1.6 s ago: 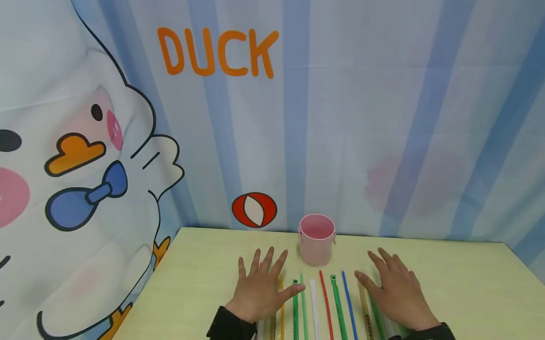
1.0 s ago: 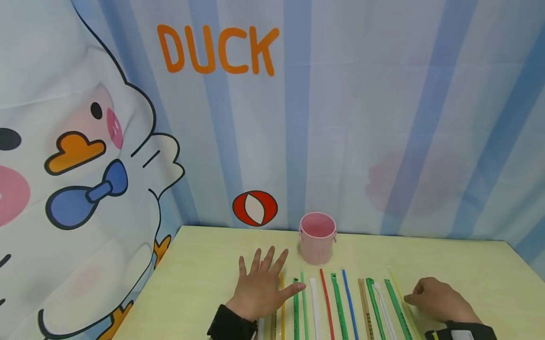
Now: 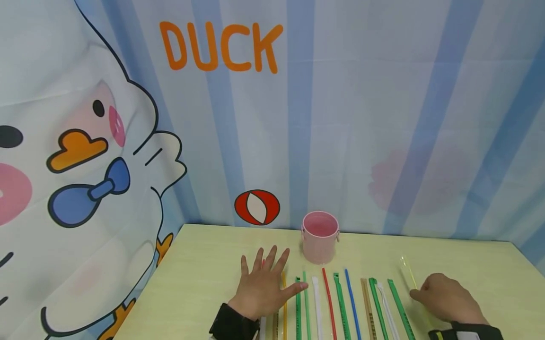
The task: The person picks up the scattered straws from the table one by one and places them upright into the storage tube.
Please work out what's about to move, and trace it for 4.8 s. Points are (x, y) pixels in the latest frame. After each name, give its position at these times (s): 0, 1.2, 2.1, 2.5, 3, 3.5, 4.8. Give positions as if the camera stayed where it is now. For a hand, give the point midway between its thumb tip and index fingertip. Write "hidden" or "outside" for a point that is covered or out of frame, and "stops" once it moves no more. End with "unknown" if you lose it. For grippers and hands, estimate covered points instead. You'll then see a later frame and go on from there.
yellow straw: (416, 290) (399, 247) (350, 201) (353, 193) (347, 198) (342, 211) (345, 214)
right hand: (406, 288) (393, 223) (348, 188) (353, 181) (344, 189) (337, 205) (354, 248)

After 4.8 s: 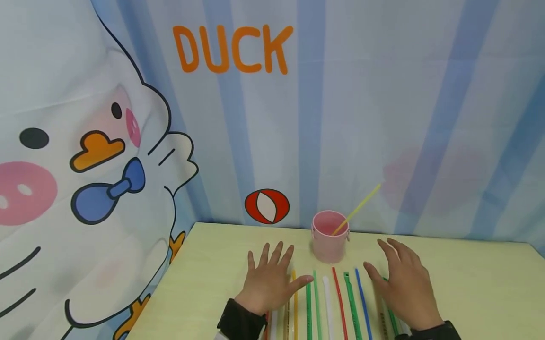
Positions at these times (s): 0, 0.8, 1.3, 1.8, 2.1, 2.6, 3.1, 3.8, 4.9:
brown paper-wrapped straw: hidden (275, 323) (275, 323) (273, 304) (267, 303) (268, 289) (289, 237) (304, 210) (311, 223)
right hand: (364, 247) (361, 258) (359, 259) (360, 258) (360, 259) (363, 260) (364, 259) stops

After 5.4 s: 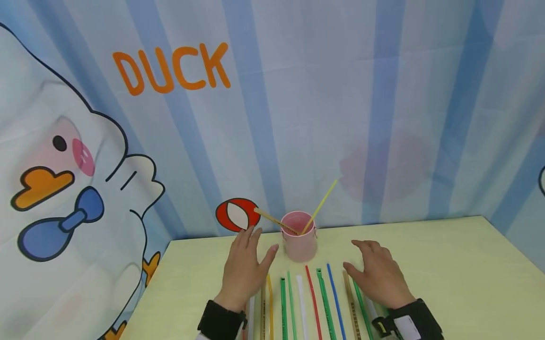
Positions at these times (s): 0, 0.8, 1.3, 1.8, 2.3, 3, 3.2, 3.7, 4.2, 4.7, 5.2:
green wrapped straw: hidden (384, 304) (382, 295) (383, 293) (386, 280) (382, 273) (374, 270) (359, 243) (335, 214) (331, 202) (321, 210)
left hand: (269, 233) (268, 255) unknown
right hand: (343, 247) (365, 267) (369, 276) (368, 274) (370, 261) (371, 233) (369, 229) (359, 217) (339, 200) (335, 188) (321, 199)

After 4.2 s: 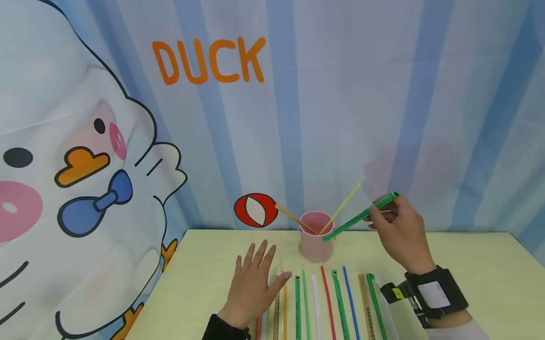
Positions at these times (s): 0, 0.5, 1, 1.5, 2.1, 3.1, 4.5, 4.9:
green wrapped straw: (360, 217) (357, 205) (343, 212) (338, 218) stops
white paper-wrapped straw: (265, 326) (265, 326) (265, 326) (265, 326) (265, 326) (265, 326) (260, 314) (260, 306)
red straw: (257, 328) (257, 328) (257, 328) (257, 328) (257, 328) (257, 328) (260, 299) (260, 299)
right hand: (365, 204) (361, 192) (344, 201) (333, 215) (345, 230) (360, 243) unknown

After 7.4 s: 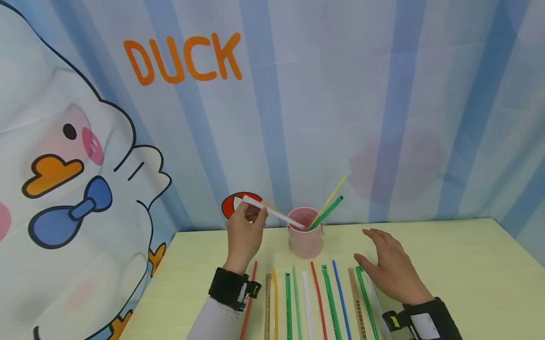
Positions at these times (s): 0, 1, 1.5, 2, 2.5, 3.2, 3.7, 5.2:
white paper-wrapped straw: (273, 212) (285, 219) stops
white straw in clear wrapper: (376, 305) (376, 305) (376, 305) (376, 305) (376, 305) (376, 303) (376, 301) (357, 216)
left hand: (266, 205) (280, 218) (267, 230) (266, 246) unknown
right hand: (353, 237) (353, 237) (353, 238) (354, 242) (359, 265) (367, 279) (365, 274) (359, 206)

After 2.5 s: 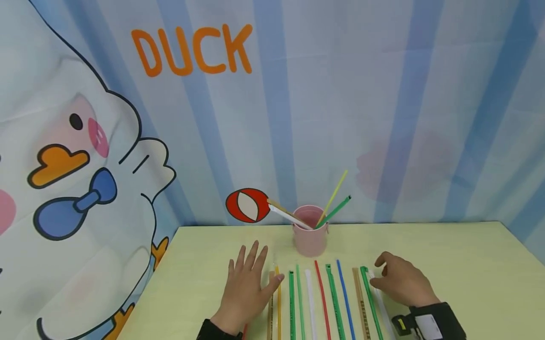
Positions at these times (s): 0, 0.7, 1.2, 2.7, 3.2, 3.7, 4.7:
white straw in clear wrapper: (381, 306) (382, 304) (383, 302) (368, 216) (342, 206) (332, 212) (332, 222)
right hand: (364, 266) (371, 280) (370, 275) (368, 206) (347, 198) (332, 208) (331, 217)

